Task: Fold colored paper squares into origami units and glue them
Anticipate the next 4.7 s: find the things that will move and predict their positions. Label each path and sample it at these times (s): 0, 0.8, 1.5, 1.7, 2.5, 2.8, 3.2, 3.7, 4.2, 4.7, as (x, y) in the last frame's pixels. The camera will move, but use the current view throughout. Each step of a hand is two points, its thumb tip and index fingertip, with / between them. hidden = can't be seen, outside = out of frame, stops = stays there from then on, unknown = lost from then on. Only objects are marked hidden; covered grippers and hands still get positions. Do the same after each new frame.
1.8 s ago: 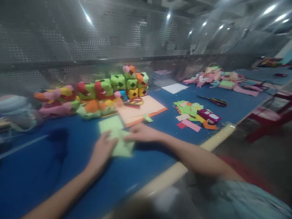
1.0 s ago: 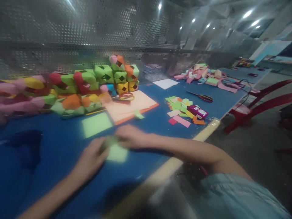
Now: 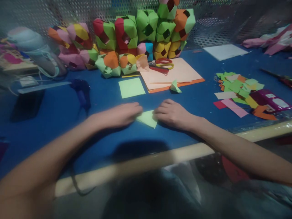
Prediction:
light green paper square: (148, 118) (149, 118) (148, 118) (152, 118) (150, 117) (152, 116) (154, 117) (152, 120) (151, 111) (152, 110)
left hand: (133, 117)/(138, 119) (132, 118)/(137, 120) (140, 115)/(142, 117) (149, 122)/(148, 125) (141, 123)/(140, 126) (144, 123)/(137, 126) (144, 123)/(148, 116) (144, 126)/(146, 120) (145, 114)/(147, 110) (141, 111)/(141, 97)
right hand: (156, 117)/(154, 118) (156, 118)/(155, 118) (156, 121)/(154, 120) (156, 121)/(155, 120) (165, 112)/(160, 111) (172, 109)/(166, 108) (166, 107)/(155, 104) (159, 119)/(149, 115) (154, 113)/(151, 99) (163, 106)/(157, 94)

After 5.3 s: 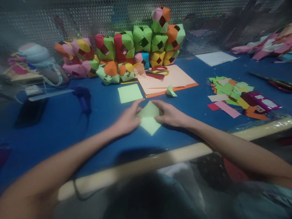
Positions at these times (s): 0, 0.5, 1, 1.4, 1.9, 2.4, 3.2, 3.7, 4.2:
light green paper square: (150, 118) (151, 126) (152, 124) (150, 125) (149, 104) (151, 119) (152, 123) (151, 116) (149, 112)
left hand: (140, 118)/(145, 101) (140, 120)/(152, 112) (137, 123)/(152, 115) (137, 121)/(147, 113) (141, 116)/(142, 109) (139, 117)/(145, 105) (141, 120)/(151, 113) (142, 116)/(147, 110) (143, 112)/(143, 106)
right hand: (156, 118)/(148, 103) (159, 119)/(152, 120) (162, 119)/(160, 121) (163, 117)/(160, 119) (158, 100)/(157, 98) (159, 117)/(151, 109) (161, 117)/(157, 119) (160, 112)/(157, 111) (159, 106)/(157, 97)

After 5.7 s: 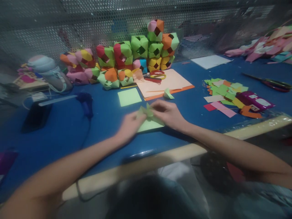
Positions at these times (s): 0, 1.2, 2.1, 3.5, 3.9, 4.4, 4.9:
right hand: (149, 111)/(149, 112) (150, 114)/(148, 116) (153, 115)/(147, 117) (149, 116)/(150, 118) stops

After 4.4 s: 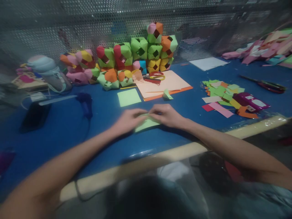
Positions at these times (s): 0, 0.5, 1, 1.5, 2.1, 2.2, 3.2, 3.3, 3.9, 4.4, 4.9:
left hand: (147, 117)/(148, 115) (145, 116)/(147, 117) (145, 116)/(147, 118) (145, 120)/(147, 120) (144, 120)/(147, 119) (145, 119)/(148, 117) (141, 116)/(141, 117) (140, 115)/(139, 116) (142, 117)/(138, 118) (143, 117)/(142, 115) (143, 118)/(141, 118)
right hand: (150, 115)/(150, 118) (151, 113)/(150, 116) (149, 109)/(149, 113) (150, 114)/(149, 117) (149, 115)/(149, 118) (151, 113)/(151, 116) (149, 112)/(148, 110) (149, 112)/(149, 111) (149, 112)/(153, 114) (151, 114)/(148, 117) (151, 116)/(148, 119)

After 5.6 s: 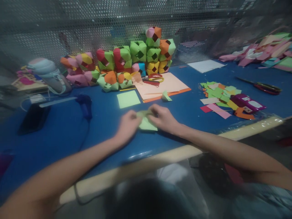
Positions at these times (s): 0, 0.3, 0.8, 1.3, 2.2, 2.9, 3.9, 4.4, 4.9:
light green paper square: (146, 122) (146, 123) (145, 125) (148, 126) (147, 125) (148, 132) (145, 123) (142, 119) (144, 120)
left hand: (142, 118)/(139, 120) (141, 119)/(139, 120) (141, 120)/(139, 121) (143, 120)/(140, 123) (143, 117)/(141, 121) (145, 122)/(142, 125) (140, 119)/(140, 117) (138, 118)/(138, 116) (143, 119)/(140, 120)
right hand: (150, 116)/(151, 116) (151, 116)/(149, 118) (147, 118)/(146, 119) (148, 117)/(147, 119) (148, 116)/(149, 120) (146, 117)/(146, 120) (146, 117)/(148, 120) (146, 116)/(146, 113) (149, 114)/(149, 113)

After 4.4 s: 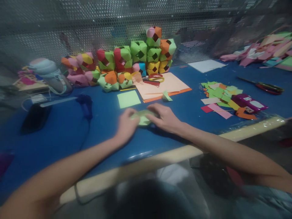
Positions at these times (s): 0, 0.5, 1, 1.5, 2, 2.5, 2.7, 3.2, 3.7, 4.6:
light green paper square: (142, 119) (144, 120) (144, 120) (144, 121) (145, 121) (145, 123) (146, 125) (149, 127) (147, 123) (148, 127)
left hand: (138, 118)/(138, 116) (143, 119)/(140, 120) (143, 119)/(141, 119) (144, 119)/(143, 119) (143, 120)/(144, 120) (145, 118)/(144, 120) (148, 118)/(146, 122) (149, 121)/(147, 125) (147, 119)/(147, 120) (149, 120)/(147, 126)
right hand: (147, 116)/(147, 113) (149, 114)/(149, 113) (150, 117)/(147, 119) (147, 117)/(146, 116) (149, 115)/(149, 118) (146, 117)/(147, 118) (146, 116)/(145, 119) (146, 116)/(146, 119) stops

